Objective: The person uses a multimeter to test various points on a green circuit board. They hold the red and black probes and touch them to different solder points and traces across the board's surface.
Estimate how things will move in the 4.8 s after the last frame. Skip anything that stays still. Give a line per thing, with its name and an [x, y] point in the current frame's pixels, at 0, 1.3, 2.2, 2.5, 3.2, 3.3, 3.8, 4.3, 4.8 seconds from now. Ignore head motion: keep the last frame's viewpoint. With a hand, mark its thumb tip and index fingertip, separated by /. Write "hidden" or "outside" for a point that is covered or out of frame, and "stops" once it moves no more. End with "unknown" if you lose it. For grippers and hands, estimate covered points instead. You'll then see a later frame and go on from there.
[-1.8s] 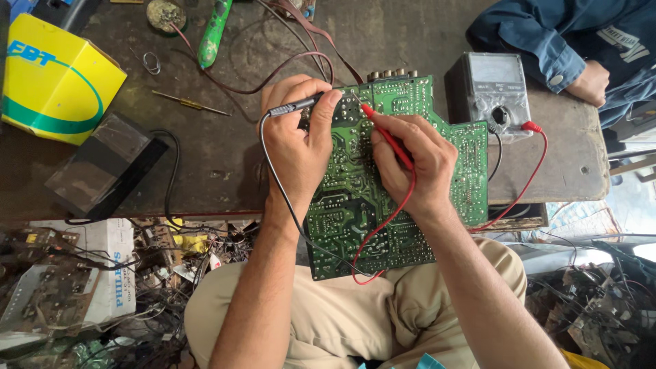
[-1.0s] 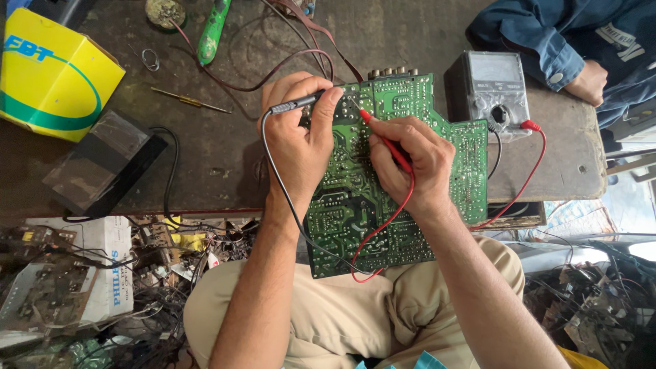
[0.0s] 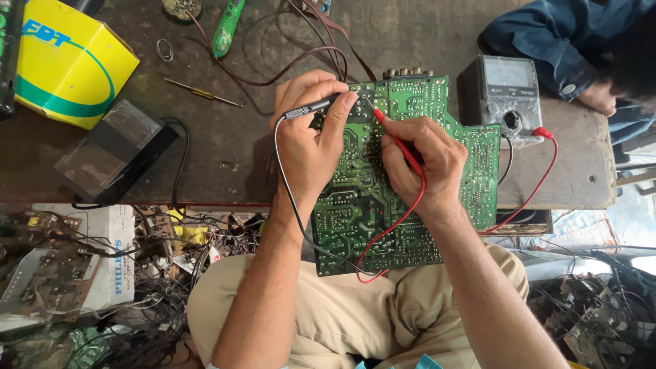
red multimeter probe: [399, 142] [407, 127] [409, 129] [407, 126] [418, 151] stops
black multimeter probe: [314, 107] [322, 115] [323, 117] [322, 116] [257, 108] [250, 109] [295, 108] [317, 109] [316, 106]
left hand: [353, 94]/[342, 88] [360, 106]/[350, 92] [363, 108]/[352, 95] [360, 107]/[350, 93] [294, 85]/[290, 81] [288, 86]/[284, 78] [327, 99]/[318, 89] [349, 105]/[339, 94] [346, 102]/[341, 96]
right hand: [390, 136]/[390, 123] [395, 124]/[398, 110] [397, 126]/[400, 107] [396, 125]/[397, 108] [395, 133]/[413, 141] [396, 132]/[408, 134] [396, 130]/[403, 127] [397, 133]/[405, 134] [399, 132]/[408, 134]

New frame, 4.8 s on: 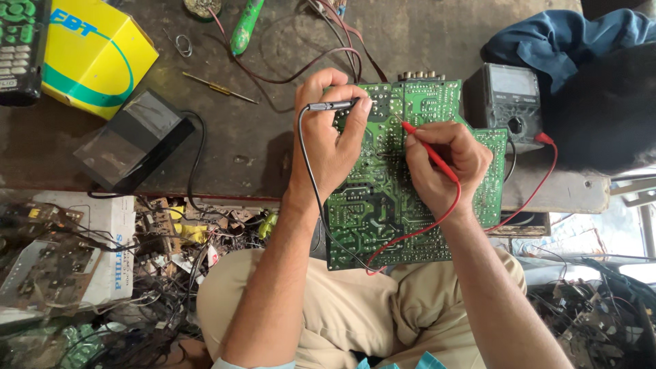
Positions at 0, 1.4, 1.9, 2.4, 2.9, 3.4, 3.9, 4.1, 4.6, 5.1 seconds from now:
red multimeter probe: [429, 151] [429, 147] [432, 155] [429, 149] [431, 149] [429, 149] [431, 152] [428, 155] [421, 160] [416, 156]
black multimeter probe: [335, 105] [335, 107] [329, 103] [331, 107] [332, 107] [332, 105] [317, 112] [325, 112] [351, 99] [350, 95]
left hand: [366, 102]/[361, 95] [369, 104]/[364, 98] [366, 100]/[360, 97] [365, 104]/[362, 102] [368, 105]/[363, 102] [366, 111]/[359, 112] [356, 95]/[359, 80] [363, 100]/[355, 80] [387, 104]/[373, 93] [385, 98]/[374, 94]
right hand: [414, 134]/[423, 137] [414, 133]/[422, 131] [415, 139]/[423, 141] [414, 134]/[423, 136] [416, 133]/[424, 132] [414, 133]/[423, 133] [416, 135]/[425, 137] [412, 139]/[422, 141] [407, 146]/[415, 146] [403, 147]/[408, 141]

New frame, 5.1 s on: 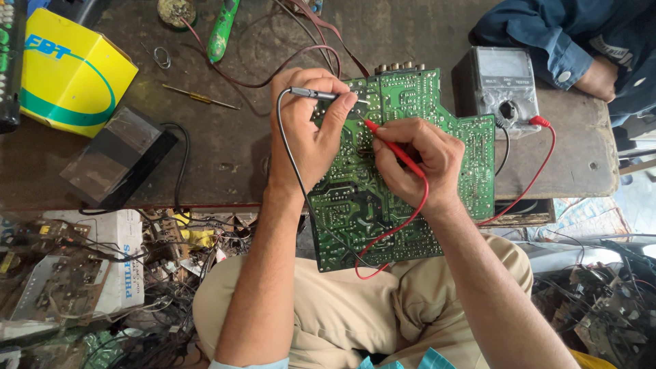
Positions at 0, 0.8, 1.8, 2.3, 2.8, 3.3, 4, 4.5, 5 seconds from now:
red multimeter probe: [395, 149] [394, 141] [415, 143] [410, 144] [410, 146] [409, 144] [416, 137] [386, 172] [429, 221]
black multimeter probe: [319, 94] [321, 98] [306, 107] [305, 108] [305, 109] [305, 107] [299, 103] [230, 168] [268, 173]
left hand: [354, 94]/[344, 90] [353, 96]/[347, 95] [340, 104]/[332, 97] [340, 104]/[330, 98] [341, 105]/[331, 97] [336, 104]/[324, 96] [330, 102]/[319, 95] [251, 143]/[253, 134] [281, 156]/[277, 149]
right hand: [382, 141]/[385, 135] [380, 133]/[384, 128] [402, 130]/[405, 128] [397, 132]/[399, 129] [396, 134]/[399, 131] [391, 135]/[389, 130] [396, 125]/[394, 120] [376, 169]/[375, 160] [409, 217]/[411, 206]

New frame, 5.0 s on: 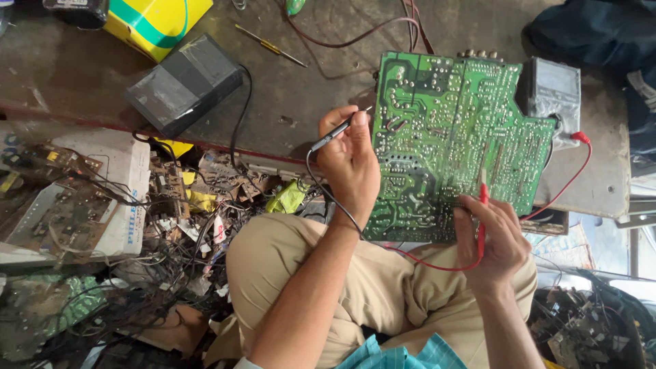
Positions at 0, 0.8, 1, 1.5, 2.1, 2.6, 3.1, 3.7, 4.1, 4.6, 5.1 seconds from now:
red multimeter probe: [482, 215] [497, 248] [490, 239] [431, 154] [426, 150] [429, 150] [427, 151] [431, 153] stops
black multimeter probe: [336, 131] [346, 137] [343, 138] [346, 136] [348, 134] [349, 137] stops
left hand: [357, 116]/[352, 109] [369, 124]/[366, 118] [367, 123]/[364, 117] [369, 121]/[368, 115] [370, 120]/[370, 117] [374, 122]/[373, 118] [375, 123]/[373, 118] [369, 123]/[369, 119] [371, 123]/[370, 118] stops
right hand: [461, 208]/[468, 197] [476, 243]/[487, 229] [472, 234]/[495, 216] [421, 144]/[430, 140] [414, 136]/[418, 131] [417, 138]/[422, 133] [417, 140]/[422, 134] [419, 140]/[425, 137] stops

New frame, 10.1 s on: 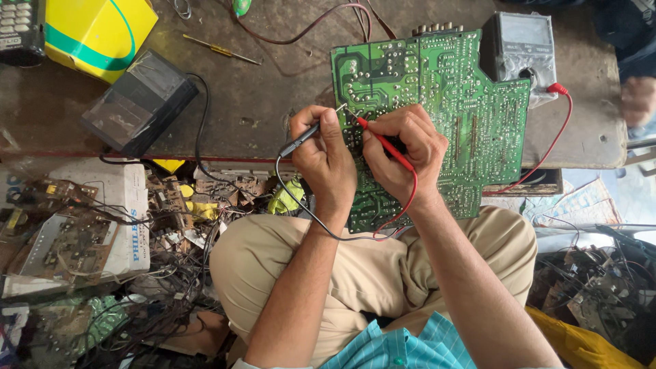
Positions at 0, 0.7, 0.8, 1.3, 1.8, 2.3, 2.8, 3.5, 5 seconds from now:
red multimeter probe: [385, 144] [385, 144] [385, 144] [387, 143] [385, 142] [384, 142] [383, 142] [475, 201] [523, 264]
black multimeter probe: [303, 137] [303, 137] [303, 137] [297, 139] [298, 139] [299, 139] [299, 139] [299, 139] [474, 264]
left hand: [328, 114]/[327, 114] [328, 114]/[327, 112] [328, 114]/[327, 112] [321, 115]/[323, 113] [324, 114]/[324, 113] [326, 113]/[324, 114] [326, 114]/[324, 114] [324, 117]/[323, 114] [470, 258]/[488, 245]
right hand: [372, 133]/[375, 130] [371, 133]/[373, 128] [371, 132]/[374, 127] [372, 133]/[376, 128] [369, 132]/[373, 127] [369, 132]/[372, 127] [367, 132]/[371, 127] [456, 189]/[455, 181] [487, 281]/[502, 256]

